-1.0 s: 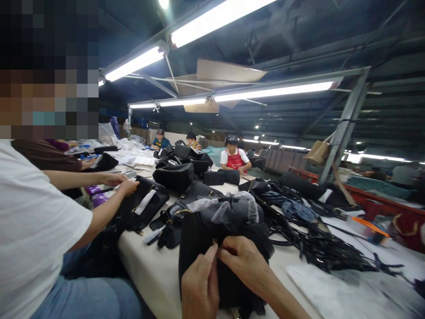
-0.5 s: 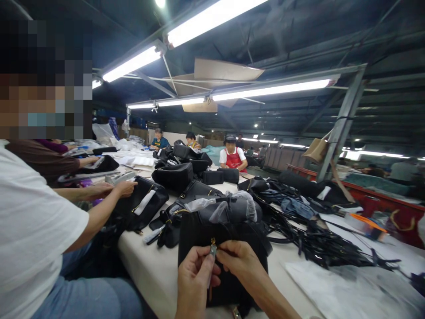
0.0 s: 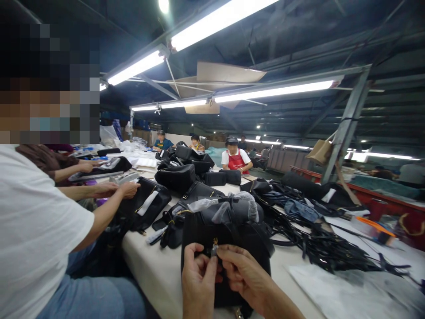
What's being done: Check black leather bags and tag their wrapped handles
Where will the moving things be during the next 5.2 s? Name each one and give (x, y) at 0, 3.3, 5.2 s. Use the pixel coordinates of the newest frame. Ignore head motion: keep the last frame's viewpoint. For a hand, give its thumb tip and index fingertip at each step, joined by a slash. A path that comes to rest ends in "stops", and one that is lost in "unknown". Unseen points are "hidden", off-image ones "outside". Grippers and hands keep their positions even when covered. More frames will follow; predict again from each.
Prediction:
black leather backpack with wrapped handle: (226, 250) (205, 197) (203, 207)
black leather backpack with wrapped handle: hidden (259, 211) (251, 223)
left hand: (217, 253)/(204, 251) (212, 205)/(212, 199) (197, 211)/(198, 206)
right hand: (217, 251)/(222, 256) (286, 231)/(283, 234) (256, 222)/(251, 215)

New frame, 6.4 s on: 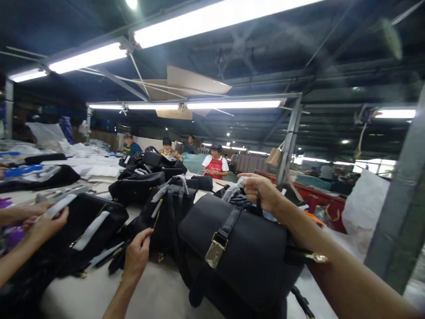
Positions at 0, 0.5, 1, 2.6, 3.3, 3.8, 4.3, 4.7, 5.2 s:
black leather backpack with wrapped handle: (239, 257) (220, 255) (243, 289) (258, 312) (256, 316) (261, 318) outside (264, 318) (244, 306)
right hand: (242, 187)/(239, 179) (234, 216)/(238, 218) (237, 218)/(227, 213) outside outside unknown

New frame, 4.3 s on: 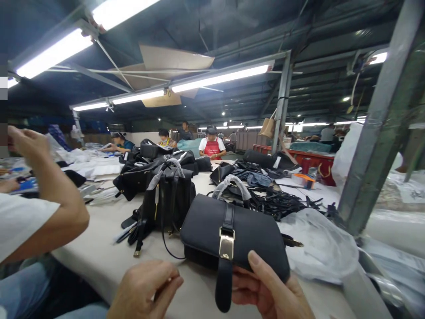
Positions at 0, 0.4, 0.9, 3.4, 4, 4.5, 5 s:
black leather backpack with wrapped handle: (234, 239) (234, 240) (226, 239) (228, 231) (236, 230) (236, 228) (221, 228)
left hand: (178, 278)/(177, 287) (215, 233)/(230, 219) (219, 214)/(219, 206) (196, 238)/(193, 218) (218, 262)/(222, 240) (225, 244)/(216, 218) (195, 213)/(197, 211)
right hand: (246, 250)/(232, 258) (268, 191)/(245, 206) (239, 241)/(235, 232) (234, 222)/(228, 211) unknown

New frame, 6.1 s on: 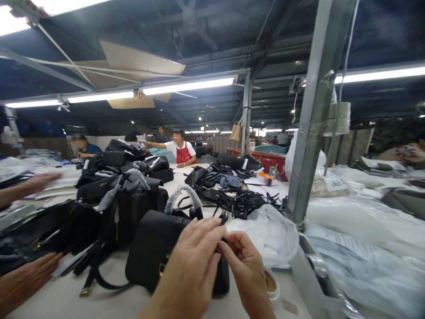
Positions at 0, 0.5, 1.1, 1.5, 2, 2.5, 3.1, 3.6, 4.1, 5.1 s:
black leather backpack with wrapped handle: (174, 253) (169, 253) (164, 254) (162, 256) (161, 258) (159, 264) (160, 263) (158, 267) (155, 270) (167, 277)
left hand: (208, 251)/(224, 233) (221, 254)/(227, 258) (228, 274)/(231, 287) (229, 283)/(232, 296) (228, 283)/(230, 296) (225, 288)/(227, 301) (227, 280)/(229, 295) (227, 287)/(231, 296) (225, 284)/(230, 295) (224, 310)/outside
right hand: (220, 243)/(224, 242) (237, 263)/(233, 256) (230, 284)/(233, 281) (229, 297)/(232, 299) (233, 293)/(238, 303) (244, 296)/(253, 312) (243, 289)/(238, 282) (243, 293)/(241, 304) (244, 289)/(246, 315) outside

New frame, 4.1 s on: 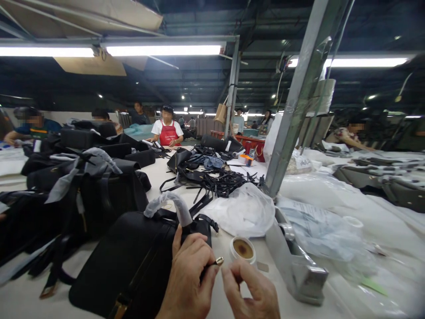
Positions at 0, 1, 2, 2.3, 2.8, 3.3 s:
black leather backpack with wrapped handle: (129, 262) (146, 265) (144, 268) (144, 269) (142, 267) (142, 264)
left hand: (209, 264)/(214, 274) (208, 287)/(211, 306) (212, 282)/(218, 296) (217, 280)/(219, 299) (214, 274)/(217, 290) (210, 265)/(216, 277)
right hand: (228, 266)/(229, 289) (214, 311)/(215, 318) (222, 284)/(219, 281) (222, 282)/(217, 283) (222, 275)/(217, 277) (224, 269)/(218, 261)

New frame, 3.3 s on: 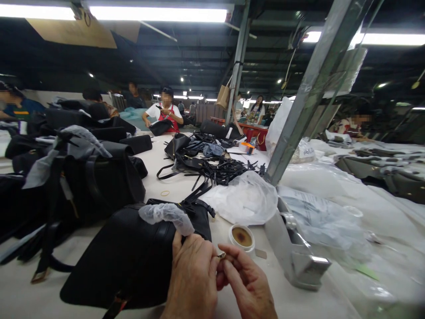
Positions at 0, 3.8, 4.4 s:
black leather backpack with wrapped handle: (133, 257) (172, 247) (140, 226)
left hand: (207, 256)/(214, 269) (144, 291)/(152, 281) (138, 141)/(148, 146)
right hand: (223, 260)/(216, 251) (227, 297)/(219, 281) (197, 224)/(191, 189)

